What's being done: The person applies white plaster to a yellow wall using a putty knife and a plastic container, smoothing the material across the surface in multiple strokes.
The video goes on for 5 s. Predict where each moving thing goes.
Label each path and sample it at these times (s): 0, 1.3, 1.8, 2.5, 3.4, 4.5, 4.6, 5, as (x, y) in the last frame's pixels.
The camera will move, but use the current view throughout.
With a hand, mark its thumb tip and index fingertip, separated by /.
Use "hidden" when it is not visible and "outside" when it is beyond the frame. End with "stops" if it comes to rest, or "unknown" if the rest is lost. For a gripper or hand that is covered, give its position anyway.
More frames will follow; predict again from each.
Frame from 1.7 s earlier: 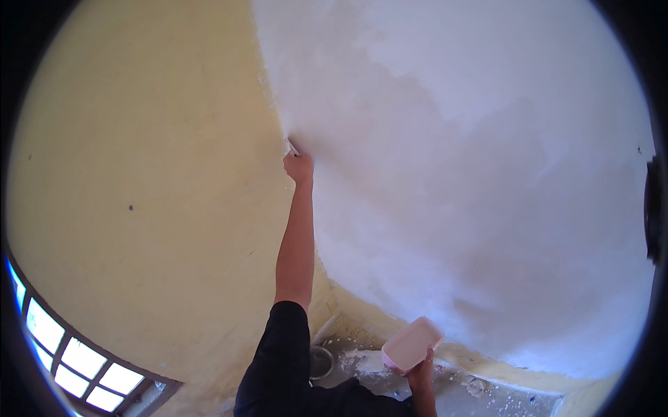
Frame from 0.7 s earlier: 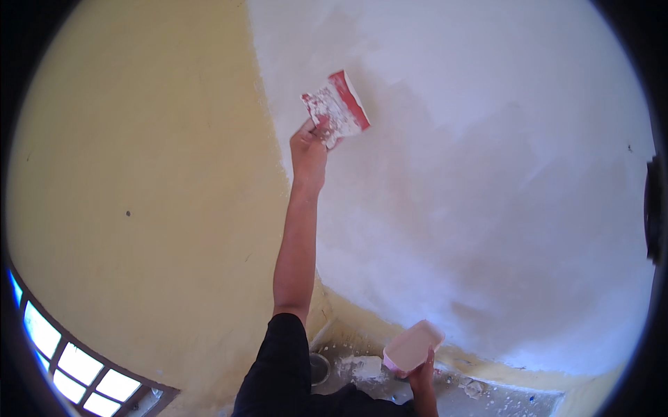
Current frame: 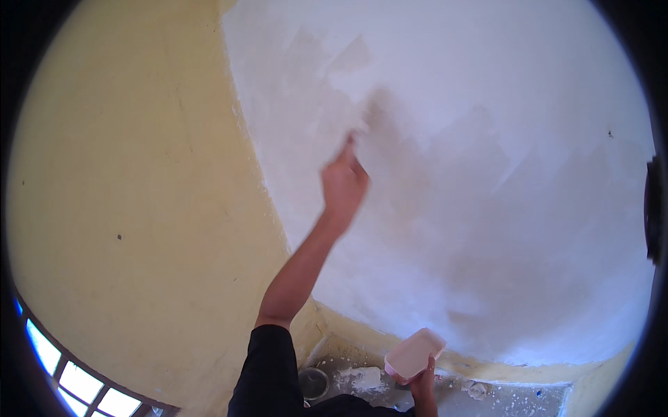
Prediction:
red plaster-covered putty knife: (356, 130) (355, 135) (382, 91) (384, 330) (384, 336) (336, 93) (344, 89) (381, 152)
pink rectangular plastic container: (414, 354) (415, 355) (416, 357) (397, 345) (391, 345) (429, 358) (430, 358) (441, 357)
left hand: (351, 160)/(350, 131) (346, 163)/(348, 138) (376, 132)/(374, 103) (377, 337)/(376, 336) (376, 335)/(376, 335) (337, 119)/(339, 95) (339, 113)/(344, 85) (377, 177)/(379, 152)
right hand: (433, 355)/(422, 347) (434, 356)/(424, 349) (434, 358)/(423, 351) (411, 349)/(403, 345) (408, 346)/(398, 340) (445, 359)/(434, 352) (446, 359)/(435, 352) (458, 357)/(444, 349)

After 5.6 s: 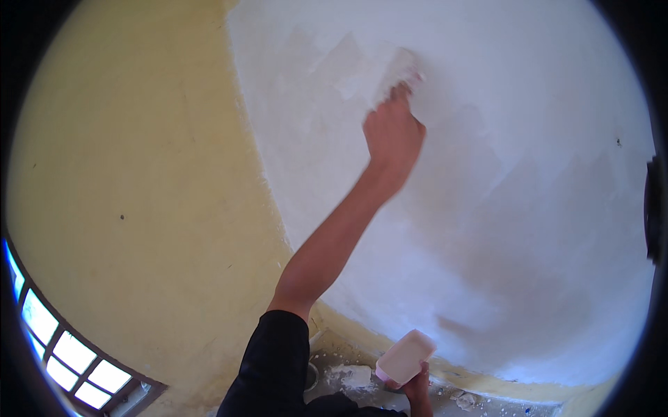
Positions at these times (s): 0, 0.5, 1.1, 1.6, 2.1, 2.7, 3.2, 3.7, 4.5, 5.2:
red plaster-covered putty knife: (402, 76) (363, 126) (343, 86) (404, 320) (390, 357) (371, 354) (364, 345) (339, 236) (316, 178) (411, 112)
pink rectangular plastic container: (405, 360) (408, 364) (407, 364) (406, 364) (390, 365) (382, 358) (381, 353) (390, 349) (396, 358) (393, 357)
left hand: (400, 114)/(403, 92) (361, 163)/(363, 134) (348, 122)/(342, 104) (389, 323)/(389, 323) (387, 370)/(386, 362) (364, 354)/(366, 352) (349, 344)/(354, 341) (330, 245)/(338, 241) (321, 194)/(319, 182) (421, 152)/(412, 119)
right hand: (424, 361)/(409, 352) (426, 365)/(415, 354) (423, 365)/(412, 356) (426, 364)/(412, 356) (405, 366)/(399, 361) (403, 358)/(389, 353) (401, 354)/(390, 347) (411, 353)/(399, 345) (415, 362)/(406, 352) (414, 359)/(404, 348)

